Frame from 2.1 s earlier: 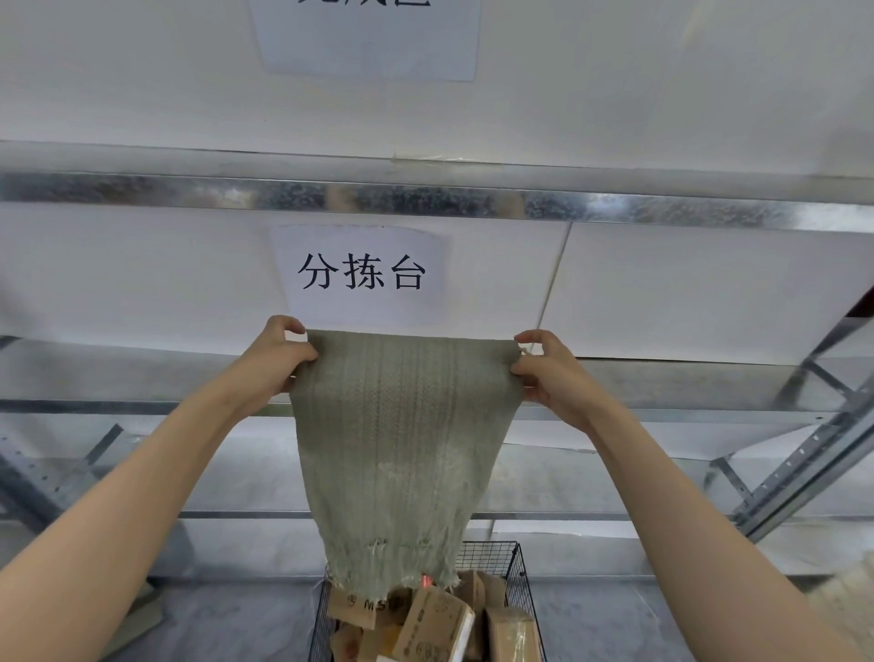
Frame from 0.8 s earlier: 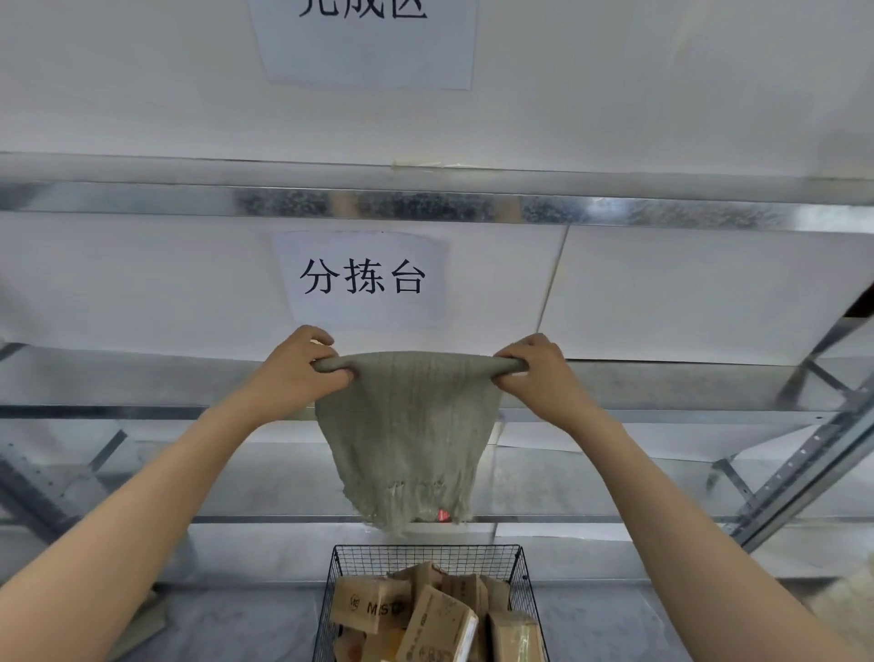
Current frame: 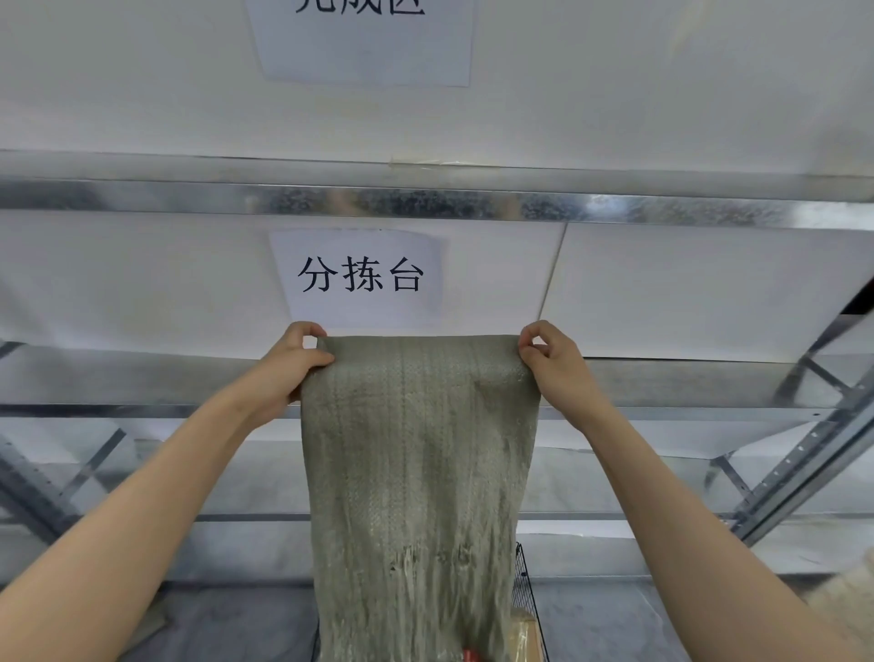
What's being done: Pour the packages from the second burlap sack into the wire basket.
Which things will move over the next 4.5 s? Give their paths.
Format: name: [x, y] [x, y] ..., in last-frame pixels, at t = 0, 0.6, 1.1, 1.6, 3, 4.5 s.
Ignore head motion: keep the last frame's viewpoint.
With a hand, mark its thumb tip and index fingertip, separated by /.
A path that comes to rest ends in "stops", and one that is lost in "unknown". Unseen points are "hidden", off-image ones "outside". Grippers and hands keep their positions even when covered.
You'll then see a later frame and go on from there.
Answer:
gray-green woven sack: [417, 485] [414, 440] [424, 443] [422, 471] [418, 433] [421, 399]
left hand: [328, 355]/[332, 335] [344, 386]/[360, 361] [353, 387]/[362, 377] [342, 377]/[344, 363] [344, 386]/[339, 386] [358, 378]/[342, 332]
right hand: [529, 349]/[520, 351] [499, 389]/[491, 353] [508, 384]/[496, 370] [512, 366]/[520, 351] [506, 372]/[511, 376] [500, 390]/[501, 339]

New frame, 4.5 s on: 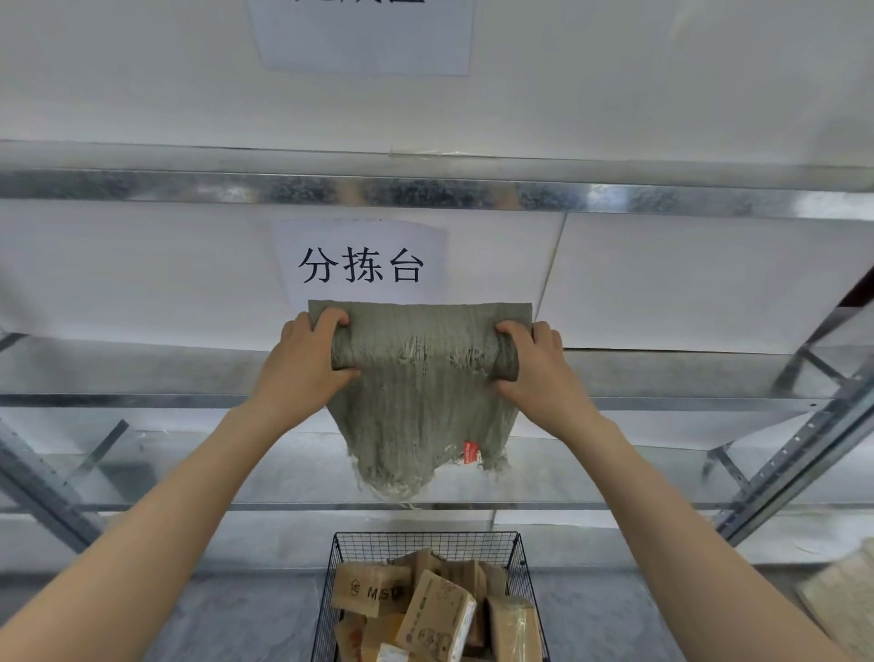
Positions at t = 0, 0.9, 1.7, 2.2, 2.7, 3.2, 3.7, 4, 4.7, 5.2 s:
gray-green woven sack: [421, 386] [424, 404] [420, 395] [421, 377] [408, 365] [314, 369] [161, 433] [24, 503] outside outside
left hand: [359, 366]/[343, 320] [332, 345]/[334, 336] [371, 406]/[343, 331] [333, 373]/[335, 368] [303, 351]/[300, 324] [217, 380]/[219, 359] [6, 493]/outside outside outside outside
right hand: [499, 377]/[500, 327] [512, 348]/[521, 337] [488, 394]/[490, 335] [505, 370]/[511, 371] [513, 357]/[511, 330] [405, 363]/[394, 331] [281, 404]/[254, 372] [172, 448]/[132, 415] outside outside

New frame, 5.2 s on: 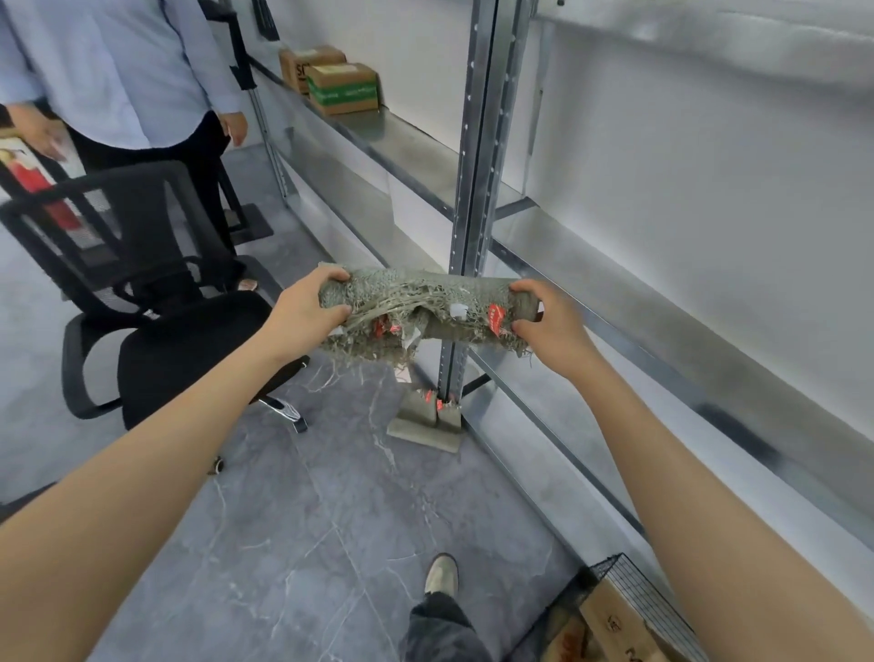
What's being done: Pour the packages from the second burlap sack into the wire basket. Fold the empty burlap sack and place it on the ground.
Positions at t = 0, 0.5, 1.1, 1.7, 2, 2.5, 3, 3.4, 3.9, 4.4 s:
gray-green woven sack: [427, 311] [415, 337] [416, 429] [417, 464] [420, 451] [421, 435] stops
left hand: [348, 307]/[350, 277] [361, 316]/[361, 300] [376, 407]/[375, 396] [387, 443]/[387, 433] [393, 431]/[389, 427] [399, 397]/[397, 394] [405, 346]/[405, 350] [453, 305]/[457, 307] [559, 367]/[573, 350] outside
right hand: [517, 327]/[506, 288] [477, 328]/[469, 307] [460, 426]/[457, 413] [453, 463]/[450, 451] [448, 451]/[448, 442] [441, 406]/[442, 402] [447, 355]/[449, 351] [487, 334]/[493, 328] [631, 445]/[652, 425] unknown

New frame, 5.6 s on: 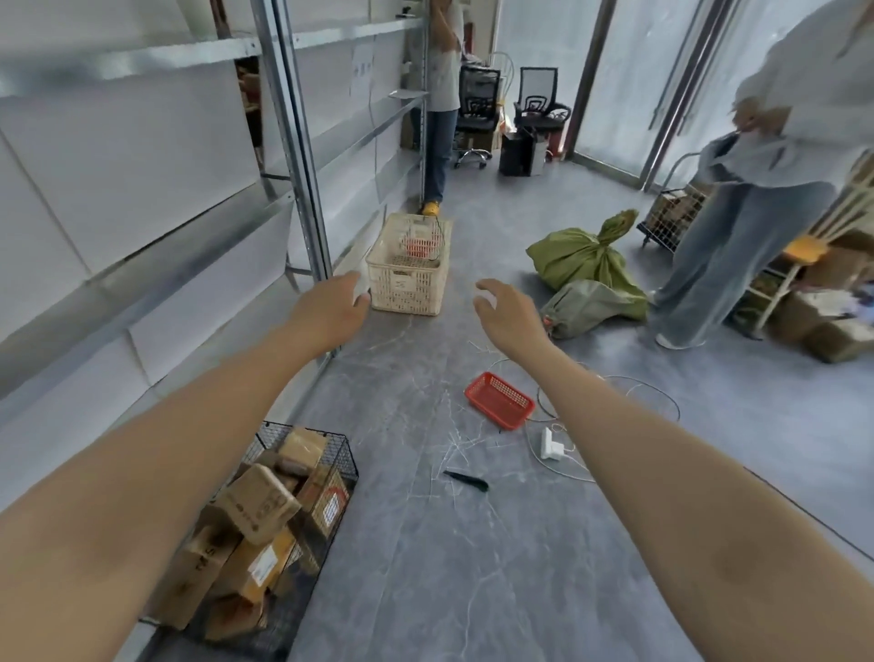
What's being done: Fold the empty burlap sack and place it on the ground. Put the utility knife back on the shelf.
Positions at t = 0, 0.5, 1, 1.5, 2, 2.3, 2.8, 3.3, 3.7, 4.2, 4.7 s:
black utility knife: [467, 479] [467, 479] [467, 479] [467, 479] [467, 479] [467, 479] [463, 477] [468, 459] [480, 395] [484, 289] [472, 221]
left hand: [364, 288]/[355, 283] [422, 284]/[416, 268] [481, 254]/[469, 252] [467, 297]/[452, 292] [446, 385]/[436, 389] [433, 434]/[424, 434] [428, 456]/[421, 457] [431, 446]/[424, 442] [439, 389]/[432, 390] [435, 291]/[426, 289] [414, 220]/[407, 221]
right hand: [479, 296]/[479, 282] [525, 300]/[527, 287] [563, 259]/[560, 254] [538, 304]/[535, 314] [504, 393]/[502, 397] [487, 438]/[486, 438] [470, 481]/[473, 476] [477, 465]/[478, 461] [490, 402]/[491, 398] [493, 300]/[493, 297] [478, 235]/[482, 230]

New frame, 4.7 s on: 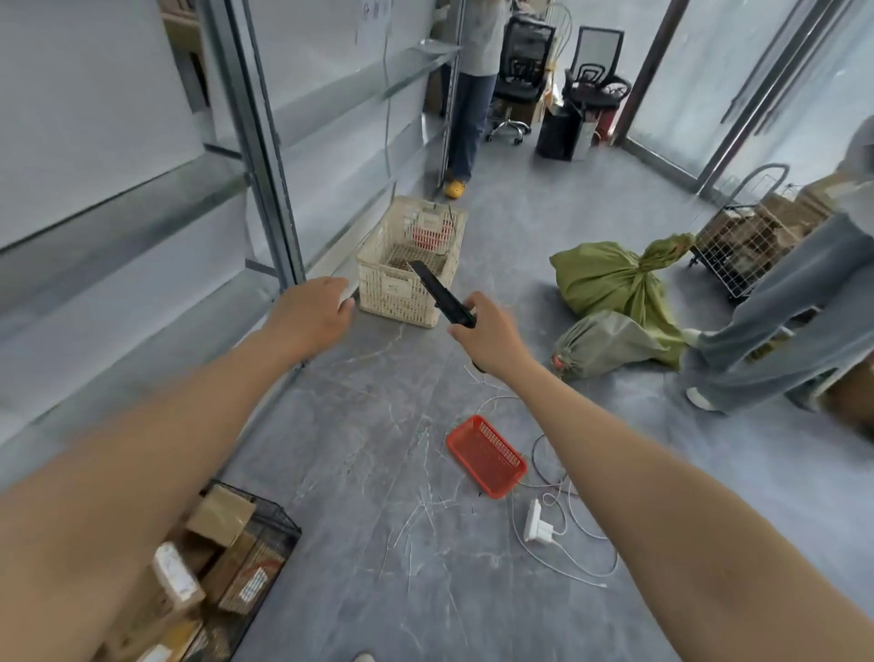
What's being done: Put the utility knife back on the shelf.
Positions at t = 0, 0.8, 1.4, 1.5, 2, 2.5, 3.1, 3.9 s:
black utility knife: [448, 302] [429, 264] [469, 280] [478, 283] [446, 251] [337, 178] [231, 157] [178, 169]
left hand: [349, 294]/[342, 287] [298, 252]/[295, 252] [331, 270]/[323, 268] [342, 272]/[333, 273] [331, 261]/[319, 259] [217, 176]/[210, 176] [114, 162]/[107, 169] [93, 179]/[77, 184]
right hand: [453, 326]/[461, 317] [428, 268]/[425, 257] [462, 305]/[461, 270] [464, 301]/[473, 274] [445, 268]/[447, 268] [336, 187]/[340, 182] [230, 162]/[229, 157] [189, 169]/[185, 171]

